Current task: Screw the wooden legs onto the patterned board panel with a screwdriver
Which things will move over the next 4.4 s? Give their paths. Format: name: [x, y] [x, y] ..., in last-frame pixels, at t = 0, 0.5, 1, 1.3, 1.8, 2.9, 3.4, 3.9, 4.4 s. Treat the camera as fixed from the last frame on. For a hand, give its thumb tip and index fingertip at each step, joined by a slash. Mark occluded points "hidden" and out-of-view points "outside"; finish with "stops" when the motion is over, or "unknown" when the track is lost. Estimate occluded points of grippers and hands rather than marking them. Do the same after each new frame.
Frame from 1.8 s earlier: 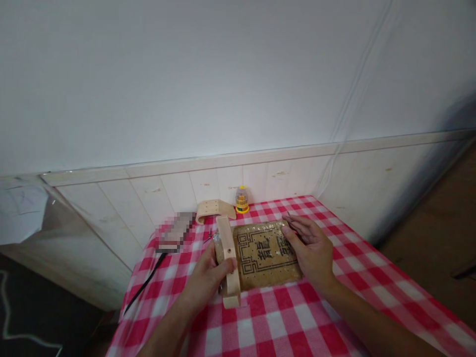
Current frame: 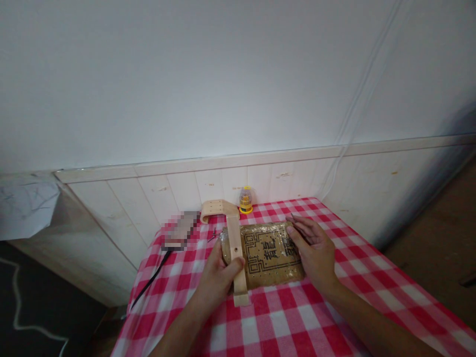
patterned board panel: [266, 255] [266, 255] [264, 256] [260, 260] [263, 251] [266, 246] stops
curved wooden leg: [237, 255] [237, 254] [235, 254] [236, 255] [243, 261] [249, 267] stops
left hand: [247, 256]/[239, 235] [246, 256]/[239, 238] [244, 255]/[239, 236] [244, 257]/[239, 238] [251, 264]/[245, 244] [258, 264]/[248, 245] stops
right hand: [287, 225]/[293, 219] [288, 224]/[294, 218] [285, 226]/[289, 218] [290, 228]/[286, 223] [257, 264]/[253, 265] [250, 267]/[259, 268] [250, 265]/[261, 261] [250, 265]/[263, 258] [250, 264]/[263, 257]

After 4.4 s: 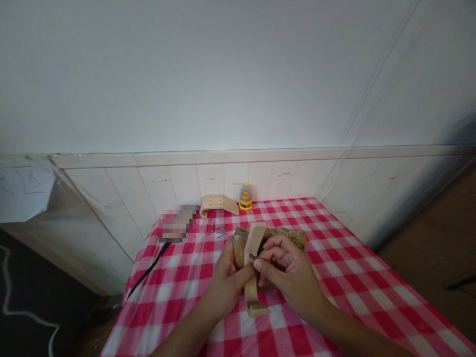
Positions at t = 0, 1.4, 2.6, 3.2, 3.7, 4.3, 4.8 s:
patterned board panel: [267, 240] [268, 241] [275, 305] [273, 309] [266, 306] [268, 312] [271, 315]
left hand: [262, 259]/[251, 241] [262, 261]/[251, 243] [259, 277]/[264, 258] [248, 278]/[257, 270] [250, 275]/[258, 270] [252, 278]/[254, 267] [244, 280]/[229, 244]
right hand: [252, 258]/[265, 252] [254, 256]/[269, 251] [252, 258]/[253, 249] [252, 259]/[254, 256] [254, 258]/[254, 253] [256, 256]/[264, 244] [257, 258]/[264, 246]

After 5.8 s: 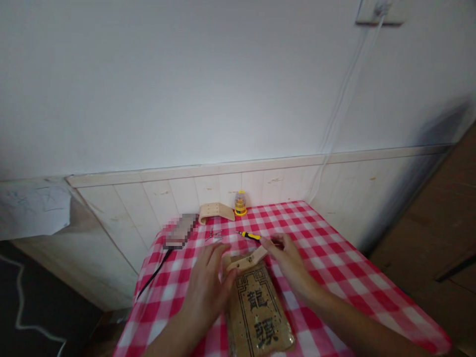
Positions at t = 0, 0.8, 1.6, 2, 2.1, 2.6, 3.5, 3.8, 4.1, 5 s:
left hand: [233, 271]/[235, 252] [254, 279]/[257, 264] [252, 278]/[256, 263] [252, 279]/[255, 260] stops
right hand: [264, 236]/[269, 236] [255, 244]/[255, 239] [253, 224]/[249, 211] [255, 231]/[258, 216] [254, 236]/[255, 219] [254, 240]/[254, 221] [253, 240]/[252, 221] [254, 240]/[249, 222] stops

